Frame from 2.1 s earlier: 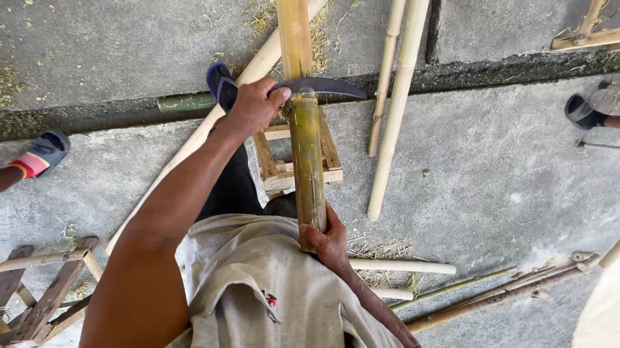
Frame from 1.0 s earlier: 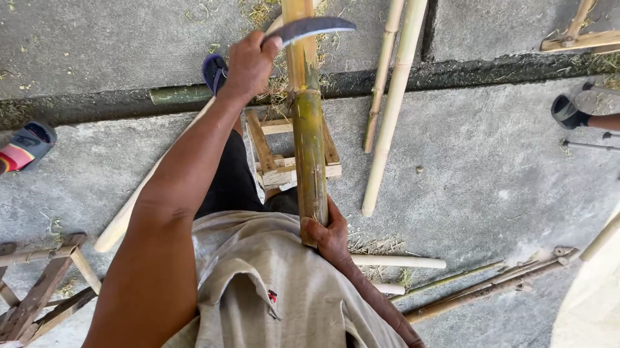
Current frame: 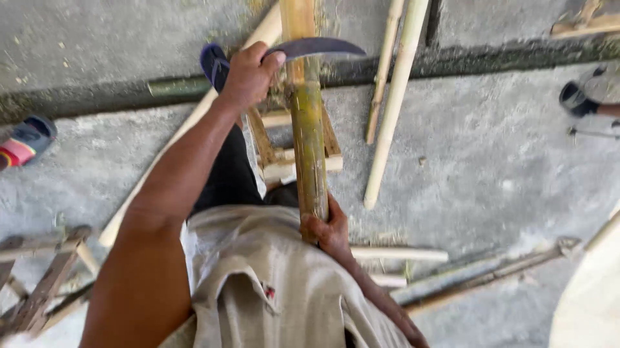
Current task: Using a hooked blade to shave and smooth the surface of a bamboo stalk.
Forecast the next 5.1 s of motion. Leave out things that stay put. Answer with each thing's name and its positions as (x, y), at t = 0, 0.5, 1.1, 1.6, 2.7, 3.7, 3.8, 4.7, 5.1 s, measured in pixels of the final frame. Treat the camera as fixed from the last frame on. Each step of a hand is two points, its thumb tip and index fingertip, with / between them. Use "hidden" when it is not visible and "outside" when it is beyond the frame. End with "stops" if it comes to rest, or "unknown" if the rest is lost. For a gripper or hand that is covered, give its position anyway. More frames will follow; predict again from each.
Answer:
curved hooked blade: (304, 46) (298, 45) (277, 26) (329, 76) (254, 72) (268, 24) (266, 25) (271, 59) (269, 57)
partly shaved green bamboo stalk: (306, 110) (300, 106) (298, 107) (328, 132) (255, 84) stops
left hand: (282, 67)/(281, 77) (276, 49)/(274, 54) (266, 21)/(266, 37) (304, 81)/(300, 89) (243, 99)/(244, 103) (252, 28)/(243, 45) (249, 32)/(246, 46) (255, 66)/(250, 77) (249, 65)/(246, 80)
right hand: (310, 224)/(316, 195) (302, 196)/(304, 171) (293, 183)/(298, 166) (328, 225)/(331, 198) (281, 190)/(291, 157) (293, 21)/(299, 14) (291, 21)/(296, 14) (294, 55)/(303, 44) (290, 54)/(300, 45)

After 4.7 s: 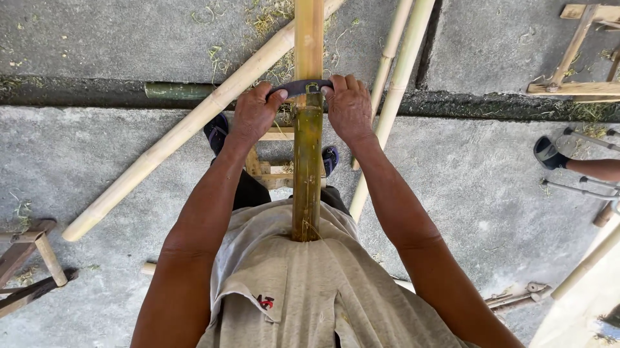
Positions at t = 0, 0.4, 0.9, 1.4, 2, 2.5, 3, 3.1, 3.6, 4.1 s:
curved hooked blade: (300, 87) (299, 84) (303, 84) (303, 89) (305, 79) (305, 90) (295, 69) (307, 98) (298, 75) (309, 107)
left hand: (285, 91)/(277, 99) (279, 90)/(273, 103) (286, 88)/(274, 100) (285, 93)/(275, 104) (287, 80)/(275, 91) (288, 89)/(275, 86) (279, 77)/(269, 88) (284, 85)/(275, 101) (281, 91)/(276, 100) (290, 112)/(283, 117)
right hand: (324, 87)/(332, 78) (320, 85)/(329, 78) (326, 86)/(333, 82) (326, 91)/(332, 92) (327, 75)/(333, 72) (325, 91)/(338, 84) (337, 90)/(364, 67) (358, 82)/(386, 61) (302, 227)/(301, 210) (302, 221)/(300, 207)

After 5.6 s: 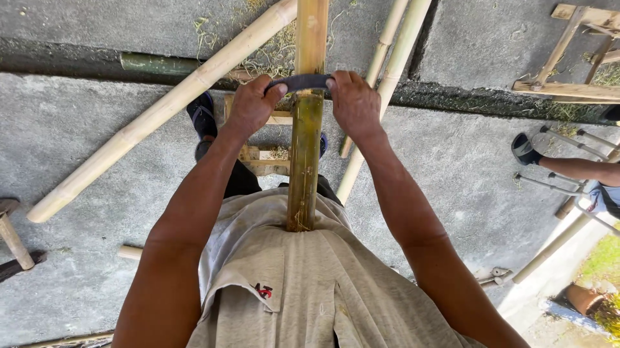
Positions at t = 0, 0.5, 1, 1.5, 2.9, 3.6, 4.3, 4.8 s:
curved hooked blade: (301, 82) (301, 89) (301, 73) (303, 93) (304, 67) (301, 80) (301, 48) (303, 44)
left hand: (283, 86)/(277, 98) (284, 91)/(273, 101) (282, 82)/(277, 95) (285, 91)/(275, 96) (292, 70)/(274, 74) (287, 79)/(271, 84) (284, 54)/(270, 66) (288, 48)/(273, 54)
right hand: (330, 82)/(336, 87) (330, 85)/(335, 87) (330, 73)/(333, 75) (331, 79)/(336, 87) (330, 65)/(328, 73) (329, 79)/(329, 81) (331, 46)/(329, 56) (329, 42)/(329, 46)

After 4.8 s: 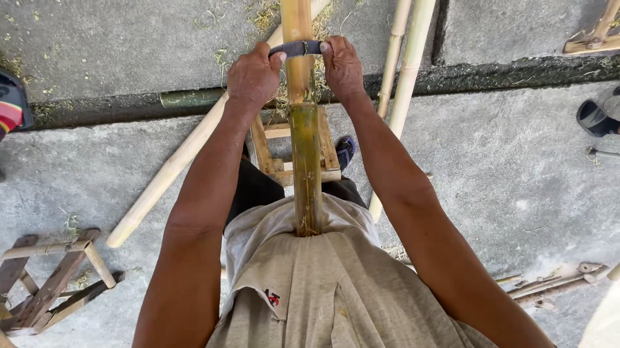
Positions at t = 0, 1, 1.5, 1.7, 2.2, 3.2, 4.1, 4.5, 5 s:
curved hooked blade: (297, 48) (295, 62) (303, 93) (293, 56) (312, 94) (310, 82) (304, 82) (301, 66) (304, 79)
left hand: (281, 56)/(269, 64) (279, 72)/(268, 83) (284, 94)/(269, 96) (272, 69)/(263, 71) (283, 88)/(275, 92) (288, 97)/(284, 98) (285, 89)/(274, 96) (287, 90)/(278, 100) (281, 88)/(275, 97)
right hand: (323, 42)/(326, 45) (321, 58)/(326, 60) (327, 96)/(342, 85) (309, 162)/(326, 139) (292, 189)/(297, 182) (291, 182)/(300, 173) (296, 185)/(303, 172) stops

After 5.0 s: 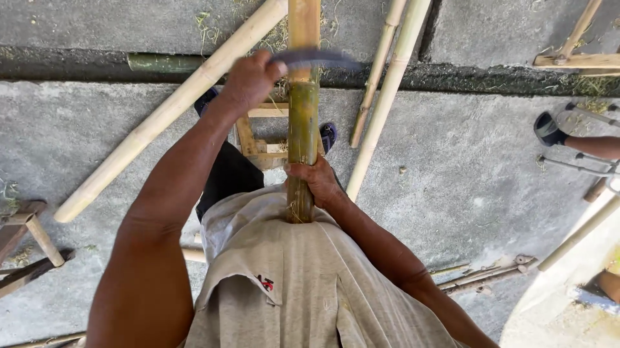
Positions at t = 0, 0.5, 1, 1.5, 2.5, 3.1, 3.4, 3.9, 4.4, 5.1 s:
curved hooked blade: (302, 57) (299, 44) (305, 79) (298, 56) (296, 51) (300, 62) (293, 57) (288, 53) (301, 40) (303, 56)
left hand: (278, 64)/(270, 73) (273, 56)/(264, 63) (282, 81)/(271, 87) (277, 76)/(268, 84) (277, 65)/(275, 71) (275, 66)/(273, 81) (271, 77)/(270, 87) (267, 73)/(264, 89) (288, 46)/(275, 55) (286, 65)/(277, 76)
right hand: (288, 168)/(294, 157) (287, 171)/(292, 161) (289, 172)/(292, 165) (288, 175)/(294, 165) (291, 175)/(298, 160) (295, 172)/(294, 160) (292, 164)/(300, 152) (307, 141)/(316, 138) (319, 38)/(325, 34) (318, 60)/(329, 57)

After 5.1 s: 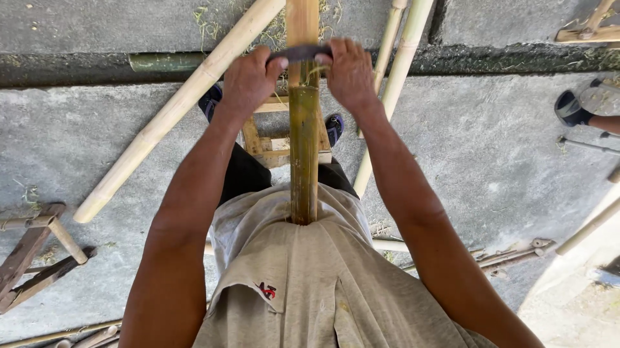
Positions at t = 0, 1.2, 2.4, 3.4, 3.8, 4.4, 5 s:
curved hooked blade: (300, 52) (301, 79) (300, 61) (303, 70) (298, 92) (316, 74) (317, 78)
left hand: (282, 64)/(273, 74) (282, 84)/(272, 93) (284, 71)/(274, 81) (283, 80)/(275, 89) (284, 96)/(270, 102) (291, 76)/(282, 87) (292, 80)/(287, 87)
right hand: (317, 55)/(328, 51) (318, 80)/(333, 78) (318, 66)/(332, 56) (318, 67)/(329, 65) (318, 92)/(332, 90) (289, 188)/(296, 174) (291, 186)/(298, 170)

